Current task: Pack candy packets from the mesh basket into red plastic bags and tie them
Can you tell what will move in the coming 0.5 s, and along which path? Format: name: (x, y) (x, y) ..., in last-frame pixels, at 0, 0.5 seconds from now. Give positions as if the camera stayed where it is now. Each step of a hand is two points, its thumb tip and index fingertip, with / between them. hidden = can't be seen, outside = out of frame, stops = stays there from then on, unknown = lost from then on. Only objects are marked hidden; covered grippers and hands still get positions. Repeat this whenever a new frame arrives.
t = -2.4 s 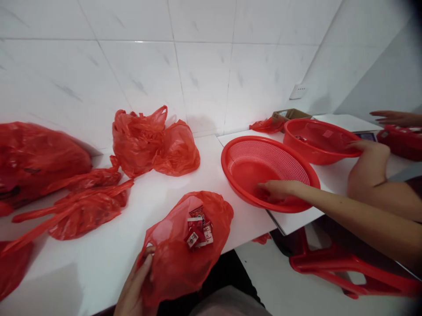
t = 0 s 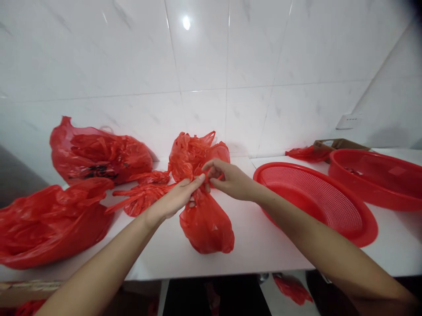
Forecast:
red plastic bag: (206, 223) (208, 215)
left hand: (207, 175)/(210, 191) (206, 201)/(211, 204)

